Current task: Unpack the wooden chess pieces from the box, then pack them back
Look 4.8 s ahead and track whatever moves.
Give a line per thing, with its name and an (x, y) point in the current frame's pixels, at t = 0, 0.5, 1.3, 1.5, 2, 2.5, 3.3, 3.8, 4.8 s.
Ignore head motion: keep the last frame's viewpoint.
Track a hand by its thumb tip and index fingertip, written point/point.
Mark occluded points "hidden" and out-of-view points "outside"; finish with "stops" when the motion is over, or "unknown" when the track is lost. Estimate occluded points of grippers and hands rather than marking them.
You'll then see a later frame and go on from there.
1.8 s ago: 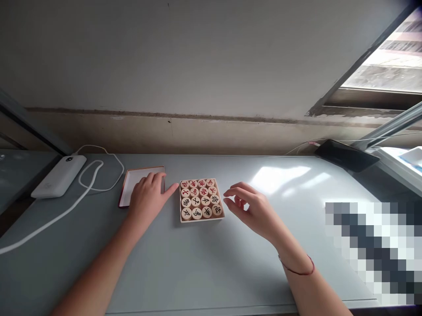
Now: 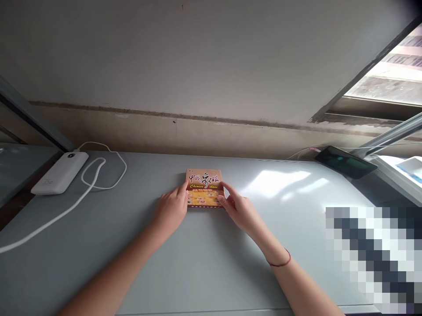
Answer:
orange printed chess box lid: (204, 188) (204, 187) (204, 187) (204, 187) (204, 187) (204, 187) (204, 187) (204, 187) (198, 175)
left hand: (185, 193)/(190, 182) (178, 170)/(175, 179) (177, 173)/(174, 181) (178, 173)/(174, 181) (178, 174)/(174, 181) (178, 174)/(173, 182) (178, 173)/(174, 182) (178, 174)/(173, 182) (203, 192)/(193, 164)
right hand: (220, 196)/(220, 185) (226, 173)/(227, 181) (225, 174)/(228, 182) (226, 174)/(228, 182) (226, 174)/(228, 182) (225, 174)/(228, 182) (225, 174)/(228, 182) (226, 174)/(228, 182) (218, 180)/(209, 167)

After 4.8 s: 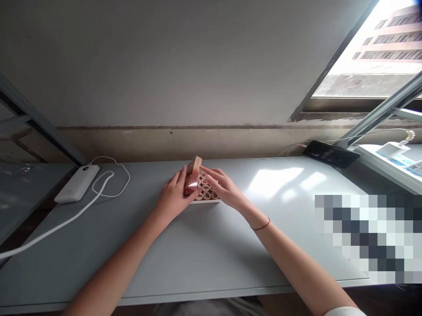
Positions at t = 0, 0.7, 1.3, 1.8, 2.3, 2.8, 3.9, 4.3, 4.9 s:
orange printed chess box lid: (193, 176) (167, 185) (156, 192) stops
box tray of wooden chess pieces: (204, 190) (202, 188) (195, 193) stops
stacked pair of round wooden chess pieces: hidden hidden hidden hidden hidden (186, 181) (196, 180) (216, 175) (222, 174)
left hand: (198, 189)/(188, 166) (165, 185)/(164, 181) (180, 180)/(180, 182) (183, 179)/(181, 187) (184, 180)/(184, 185) (187, 182)/(186, 185) (198, 186)/(198, 178) (203, 191)/(204, 178) (192, 186)/(197, 182)
right hand: (209, 176)/(202, 168) (218, 185)/(217, 192) (212, 191)/(211, 199) (213, 192)/(212, 199) (215, 194)/(216, 199) (215, 193)/(214, 201) (213, 182)/(213, 176) (215, 180)/(216, 172) (223, 179)/(220, 174)

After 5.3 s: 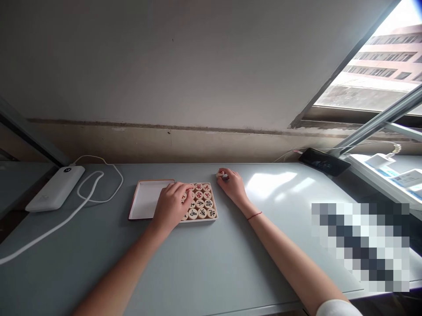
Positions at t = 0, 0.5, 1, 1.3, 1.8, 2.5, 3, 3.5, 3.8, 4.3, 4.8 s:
round wooden chess piece: hidden hidden hidden (209, 189) (230, 172) (228, 176) stops
round wooden chess piece: hidden hidden hidden (199, 188) (186, 179) (212, 181) (226, 174) stops
round wooden chess piece: hidden hidden hidden hidden hidden hidden hidden hidden hidden (209, 186) (240, 172)
round wooden chess piece: hidden hidden hidden hidden hidden hidden hidden hidden hidden (201, 195) (200, 178)
left hand: (189, 191)/(193, 190) (182, 190)/(181, 193) (191, 188)/(189, 191) (197, 189)/(195, 187) (190, 186)/(185, 178) (202, 198)/(203, 186) (196, 196)/(201, 187) (194, 186)/(191, 194) (200, 188)/(196, 193) (208, 188)/(204, 186) (199, 183)/(194, 175)
right hand: (221, 178)/(219, 171) (221, 177)/(220, 174) (208, 185)/(208, 185) (205, 192)/(204, 183) (230, 175)/(228, 175) (213, 186)/(211, 179) (227, 179)/(226, 176) (217, 184)/(216, 180) (211, 189)/(209, 187) (211, 193)/(207, 184) (237, 174)/(237, 165)

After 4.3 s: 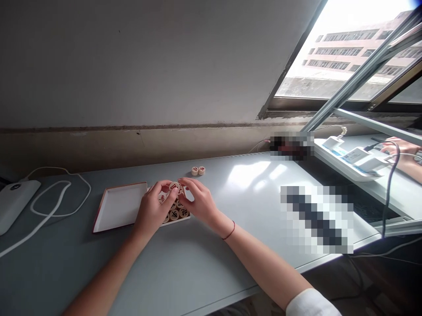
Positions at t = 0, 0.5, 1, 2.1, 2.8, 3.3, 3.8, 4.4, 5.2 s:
round wooden chess piece: (175, 187) (208, 169) (210, 173) stops
round wooden chess piece: (163, 197) (163, 180) (168, 186) (175, 192) (210, 170) (208, 169) stops
round wooden chess piece: hidden hidden hidden hidden hidden hidden hidden (178, 183) (213, 172)
left hand: (175, 189)/(174, 187) (167, 184)/(164, 177) (175, 189)/(171, 180) (173, 195)/(178, 187) (160, 185)/(162, 178) (164, 188)/(166, 188) (178, 188)/(176, 195) (177, 184)/(173, 185) (175, 192)/(173, 185)
right hand: (182, 193)/(176, 184) (207, 170)/(207, 161) (211, 173)/(209, 169) (175, 197)/(173, 192) (211, 171)/(209, 171) (208, 172)/(207, 168) (184, 184)/(184, 190) (185, 187)/(181, 179) (193, 180)/(192, 178)

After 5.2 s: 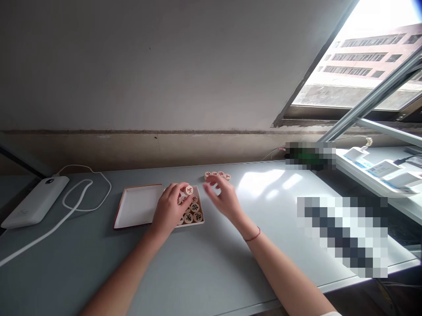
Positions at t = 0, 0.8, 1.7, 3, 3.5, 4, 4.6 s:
round wooden chess piece: (189, 190) (230, 175) stops
round wooden chess piece: hidden hidden hidden (174, 181) (185, 190) (193, 195) (235, 176)
left hand: (190, 194)/(189, 187) (192, 197)/(196, 189) (171, 194)/(171, 201) (177, 185)/(175, 177) (187, 193)/(185, 186) (191, 197)/(193, 191) (185, 193)/(183, 181)
right hand: (209, 184)/(207, 182) (231, 177)/(231, 175) (196, 192)/(196, 201) (234, 176)/(234, 173) (227, 176)/(226, 173) (193, 198)/(192, 191) (235, 178)/(235, 176)

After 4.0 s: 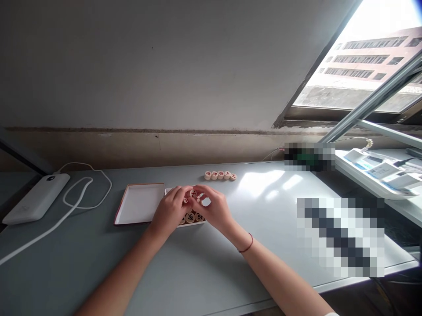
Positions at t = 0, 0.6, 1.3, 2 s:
round wooden chess piece: (193, 194) (235, 175) stops
left hand: (190, 196)/(193, 190) (185, 192)/(183, 180) (178, 197)/(177, 202) (186, 190)/(185, 192)
right hand: (193, 196)/(192, 189) (235, 178)/(235, 176) (199, 190)/(197, 196) (194, 196)/(191, 189)

